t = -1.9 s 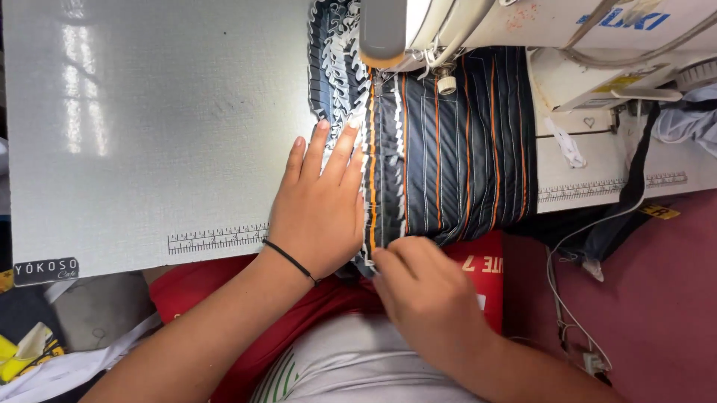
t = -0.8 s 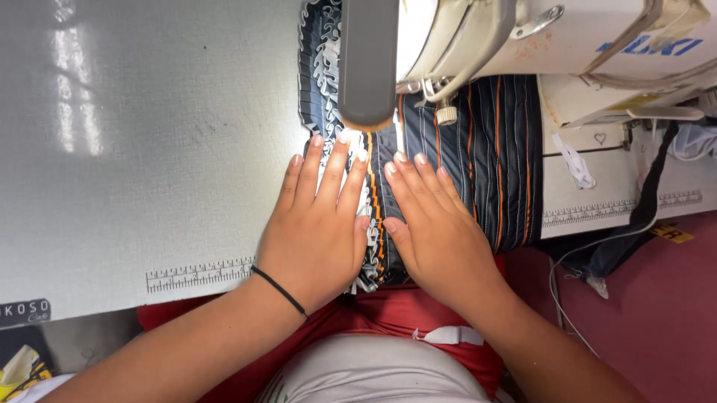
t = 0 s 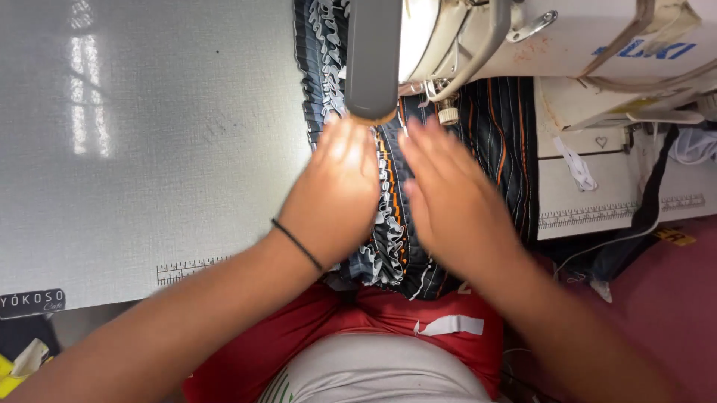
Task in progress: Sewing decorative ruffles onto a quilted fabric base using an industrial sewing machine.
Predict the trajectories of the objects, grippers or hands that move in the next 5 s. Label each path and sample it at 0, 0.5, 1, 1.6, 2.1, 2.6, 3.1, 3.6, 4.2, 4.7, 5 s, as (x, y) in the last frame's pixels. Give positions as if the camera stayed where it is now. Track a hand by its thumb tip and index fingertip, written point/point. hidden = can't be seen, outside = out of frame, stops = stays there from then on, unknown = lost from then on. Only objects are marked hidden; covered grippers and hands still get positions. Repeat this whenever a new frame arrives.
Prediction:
striped quilted fabric mat with ruffles: (412, 151) (427, 159) (432, 161) (433, 157) (431, 162) (427, 161) (426, 162) (420, 143) (421, 142) (436, 149) (438, 149)
dark pleated ruffle strip with orange and teal stripe: (398, 190) (404, 187) (407, 195) (432, 182) (396, 185) (401, 182) (397, 188) (404, 207) (410, 192) (447, 176) (440, 189)
left hand: (362, 167)/(372, 134) (381, 200)/(373, 207) (364, 216)/(375, 228) (405, 218)/(387, 169) (370, 237)/(374, 179) (396, 250)/(394, 190) (381, 221)/(379, 160) (365, 158)/(370, 91) (377, 223)/(371, 166) (382, 239)/(431, 221) (412, 225)/(373, 227)
right hand: (412, 183)/(401, 136) (398, 251)/(412, 222) (418, 235)/(430, 236) (470, 219)/(471, 225) (375, 261)/(384, 260) (410, 244)/(408, 229) (400, 223)/(396, 204) (395, 165)/(384, 142) (445, 189)/(444, 152) (477, 191)/(481, 191) (463, 210)/(462, 192)

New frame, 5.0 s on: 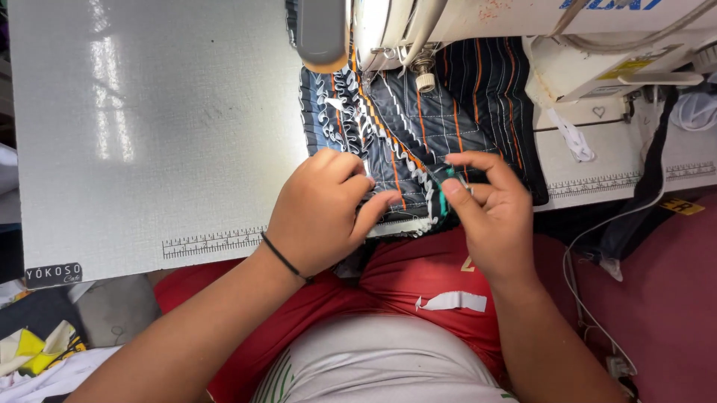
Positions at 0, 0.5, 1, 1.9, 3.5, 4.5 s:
striped quilted fabric mat with ruffles: (420, 121) (418, 121) (414, 123) (404, 83) (335, 41) (415, 126)
dark pleated ruffle strip with orange and teal stripe: (426, 162) (389, 187) (385, 170) (381, 184) (382, 191) (361, 181)
left hand: (398, 196)/(361, 202) (367, 202)/(353, 138) (366, 208)/(371, 151) (350, 119)/(357, 53) (340, 111)/(351, 124) (318, 193)/(306, 198)
right hand: (449, 181)/(448, 164) (385, 254)/(388, 209) (385, 213)/(387, 196) (384, 130)/(376, 108) (374, 150)/(385, 113) (428, 204)/(426, 214)

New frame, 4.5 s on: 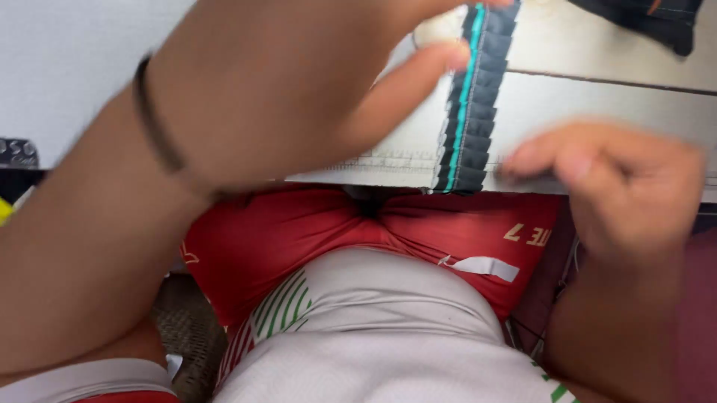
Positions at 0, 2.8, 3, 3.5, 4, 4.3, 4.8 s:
striped quilted fabric mat with ruffles: (639, 17) outside outside outside outside outside outside
left hand: (404, 99)/(376, 99) (479, 43)/outside (480, 40)/outside (483, 43)/outside (486, 40)/outside outside outside

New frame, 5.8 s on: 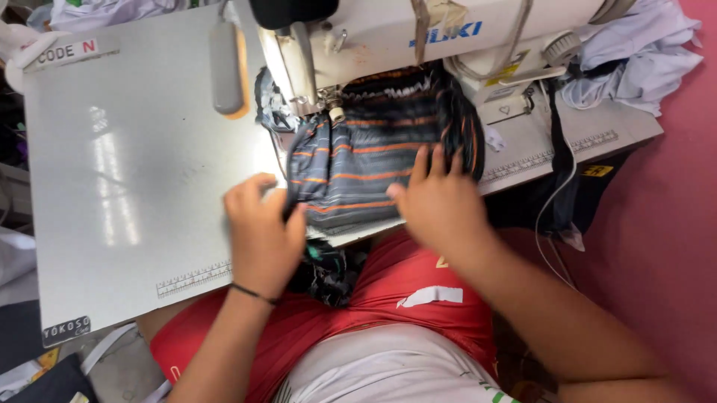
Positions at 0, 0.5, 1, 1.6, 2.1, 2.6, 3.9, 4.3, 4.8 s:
striped quilted fabric mat with ruffles: (375, 151) (342, 182) (356, 177) (339, 182) (348, 179) (330, 183) (322, 196) (315, 198) (314, 197)
left hand: (301, 210)/(287, 205) (207, 159)/(194, 142) (388, 212)/(353, 164) (380, 222)/(364, 170) (402, 186)/(402, 154) (395, 197)/(375, 201) (376, 195)/(357, 161) (371, 206)/(363, 176) (374, 202)/(349, 191)
right hand: (393, 193)/(424, 151) (429, 197)/(440, 168) (398, 179)/(393, 143) (416, 199)/(408, 166) (404, 225)/(388, 213) (419, 162)/(402, 134) (401, 179)/(385, 148) (378, 183)/(364, 154) (385, 157)/(359, 137)

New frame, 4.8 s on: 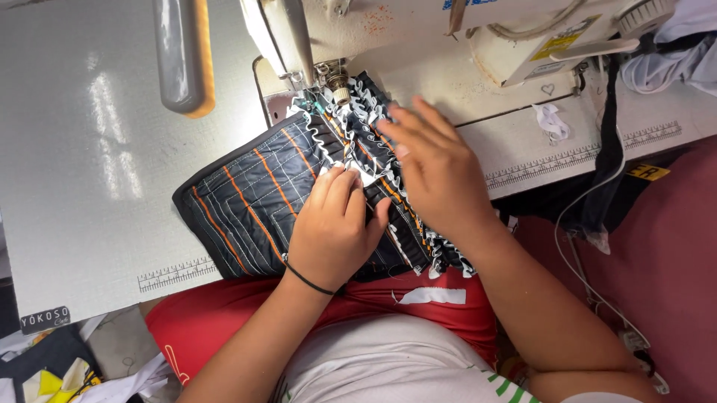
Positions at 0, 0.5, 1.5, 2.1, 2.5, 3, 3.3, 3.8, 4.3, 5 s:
striped quilted fabric mat with ruffles: (319, 190) (318, 190) (331, 197) (330, 197) (333, 198) (356, 221) (360, 217) (384, 231) (379, 234) (380, 236)
left hand: (388, 199)/(360, 185) (377, 207)/(372, 148) (347, 202)/(322, 155) (347, 201)/(323, 152) (361, 205)/(330, 158) (368, 210)/(350, 167) stops
right hand: (405, 149)/(376, 123) (391, 186)/(375, 155) (354, 226)/(336, 184) (446, 285)/(436, 276) (440, 259)/(448, 251) (503, 236)/(491, 236) (501, 274)/(483, 254) (537, 346)/(524, 319) (520, 360)/(514, 299) (531, 385)/(531, 349)

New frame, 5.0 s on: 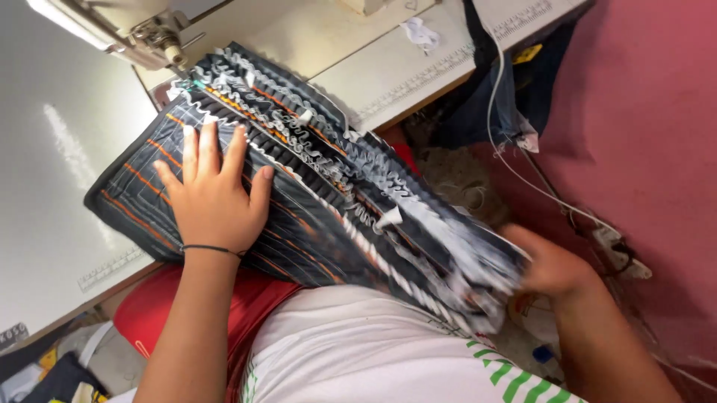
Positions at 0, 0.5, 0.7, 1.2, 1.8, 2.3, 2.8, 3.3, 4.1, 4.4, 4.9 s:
striped quilted fabric mat with ruffles: (297, 185) (287, 183) (263, 178) (250, 178) (290, 138) (283, 99) (336, 90) (296, 116) (294, 106) (296, 108) (295, 112)
dark pleated ruffle strip with orange and teal stripe: hidden hidden hidden hidden hidden hidden (240, 132) (221, 154) (221, 194) (229, 197) (231, 200)
left hand: (271, 166)/(243, 131) (274, 168)/(244, 127) (273, 168)/(242, 128) (128, 193)/(112, 187) (244, 223)/(222, 198) (234, 159)/(230, 143) (241, 142)/(231, 133) (206, 159)/(215, 138) (222, 136)/(214, 99) (224, 142)/(228, 109) (226, 132)/(235, 111)
right hand: (487, 290)/(482, 258) (474, 279)/(474, 258) (489, 231)/(494, 251) (249, 139)/(227, 115) (314, 62)/(258, 85) (289, 122)/(250, 94) (342, 58)/(331, 41) (271, 108)/(252, 69) (250, 82)/(258, 88) (242, 84)/(241, 82) (275, 60)/(257, 57)

